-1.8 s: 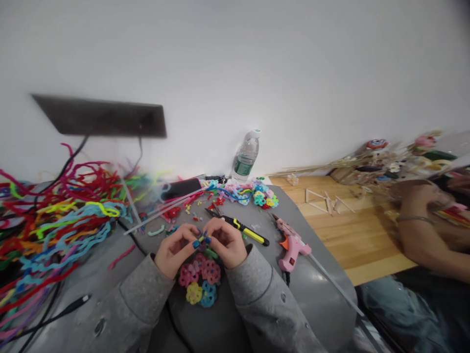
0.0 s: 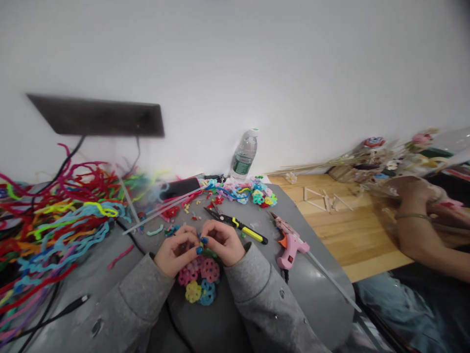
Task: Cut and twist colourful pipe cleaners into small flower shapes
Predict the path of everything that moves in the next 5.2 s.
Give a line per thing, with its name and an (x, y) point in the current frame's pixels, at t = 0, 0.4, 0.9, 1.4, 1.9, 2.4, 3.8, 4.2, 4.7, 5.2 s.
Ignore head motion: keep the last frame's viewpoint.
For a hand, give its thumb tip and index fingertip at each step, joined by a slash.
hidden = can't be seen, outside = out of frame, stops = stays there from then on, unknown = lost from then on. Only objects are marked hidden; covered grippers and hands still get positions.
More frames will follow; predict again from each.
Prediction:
left hand: (201, 246)/(197, 251) (195, 238)/(194, 242) (200, 247)/(196, 252) (194, 237)/(194, 240) (193, 237)/(192, 242) (198, 242)/(196, 247) (194, 244)/(187, 252) (196, 241)/(192, 250) (197, 243)/(189, 253) (194, 238)/(191, 245)
right hand: (203, 238)/(203, 239) (204, 238)/(207, 237) (203, 241)/(202, 242) (203, 237)/(205, 238) (202, 240)/(202, 240) (206, 238)/(203, 238) (205, 239)/(203, 246) (203, 238)/(196, 241) (202, 241)/(195, 245) (203, 237)/(198, 236)

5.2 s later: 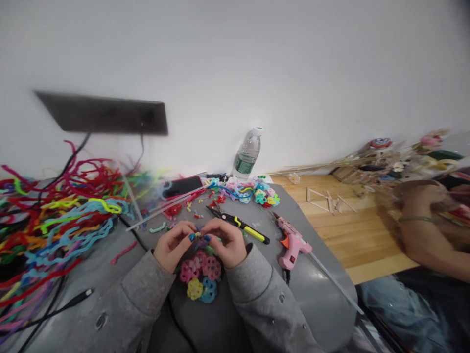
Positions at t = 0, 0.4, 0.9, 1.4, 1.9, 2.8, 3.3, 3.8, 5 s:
left hand: (196, 236)/(193, 243) (199, 239)/(194, 248) (199, 243)/(192, 252) (199, 243)/(193, 253) (195, 238)/(191, 248) (197, 237)/(192, 252) (200, 238)/(197, 252) (197, 237)/(192, 249) (196, 237)/(194, 247)
right hand: (206, 235)/(201, 234) (204, 241)/(200, 240) (203, 246)/(202, 245) (204, 245)/(202, 242) (198, 245)/(203, 242) (201, 244)/(205, 248) (204, 233)/(206, 239) (199, 242)/(203, 246) (198, 243)/(202, 243)

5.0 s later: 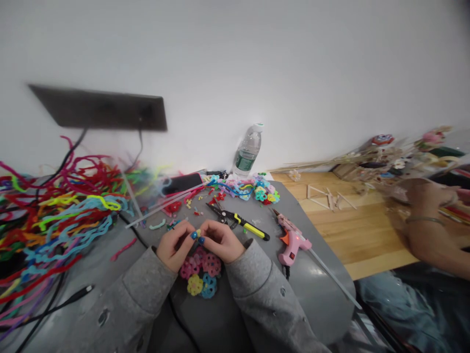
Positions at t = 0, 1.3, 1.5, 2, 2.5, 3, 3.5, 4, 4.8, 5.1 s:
right hand: (198, 240)/(201, 240) (203, 235)/(206, 239) (203, 234)/(206, 237) (208, 222)/(205, 233) (202, 233)/(205, 237) (200, 236)/(203, 240) (197, 243)/(206, 245) (201, 239)/(207, 243) (204, 233)/(206, 239) (203, 232)/(205, 236)

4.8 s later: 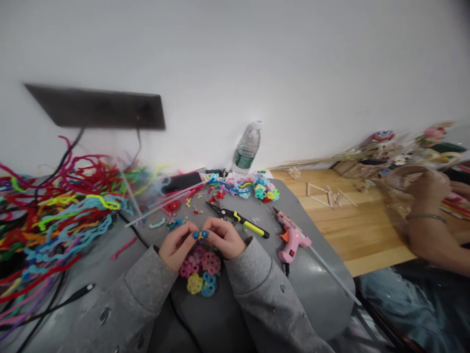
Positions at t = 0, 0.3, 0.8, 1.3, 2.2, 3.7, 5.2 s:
small yellow pipe cleaner piece: (201, 234) (200, 232) (202, 234) (200, 231) (199, 231) (188, 223) (185, 222)
left hand: (200, 232)/(197, 242) (198, 232)/(197, 240) (200, 234)/(196, 238) (198, 232)/(199, 236) (198, 235)/(196, 236) (184, 225)/(185, 229) (181, 224)/(184, 224)
right hand: (203, 232)/(206, 237) (202, 231)/(205, 234) (204, 229)/(206, 232) (204, 229)/(206, 230) (201, 229)/(204, 233) (218, 216)/(208, 214) (204, 230)/(186, 225)

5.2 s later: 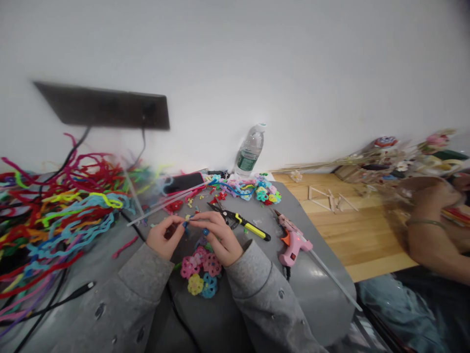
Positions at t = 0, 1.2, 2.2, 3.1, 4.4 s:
small yellow pipe cleaner piece: (187, 222) (187, 222) (169, 212) (198, 232) (193, 225)
black and yellow cutting pliers: (238, 219) (238, 219) (238, 219) (238, 219) (228, 222)
left hand: (184, 224)/(186, 225) (186, 224)/(189, 225) (169, 215)/(169, 216) (195, 231)/(196, 234) (190, 228)/(190, 226)
right hand: (206, 231)/(189, 225) (206, 231)/(189, 226) (210, 223)/(208, 224) (203, 233)/(202, 235) (232, 242)/(237, 217)

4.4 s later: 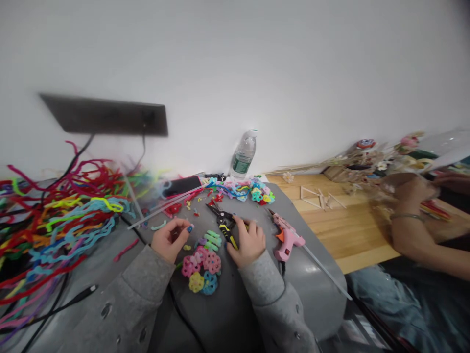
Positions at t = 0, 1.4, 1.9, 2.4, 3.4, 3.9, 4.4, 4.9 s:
black and yellow cutting pliers: (225, 222) (213, 245) (214, 244) (222, 238) (222, 219) (232, 219) stops
right hand: (230, 241)/(234, 218) (218, 268)/(218, 248) (220, 265)/(219, 249) (221, 259)/(222, 239) (218, 229)/(222, 211) (201, 228)/(194, 225) (198, 231)/(198, 231) (199, 230)/(199, 229)

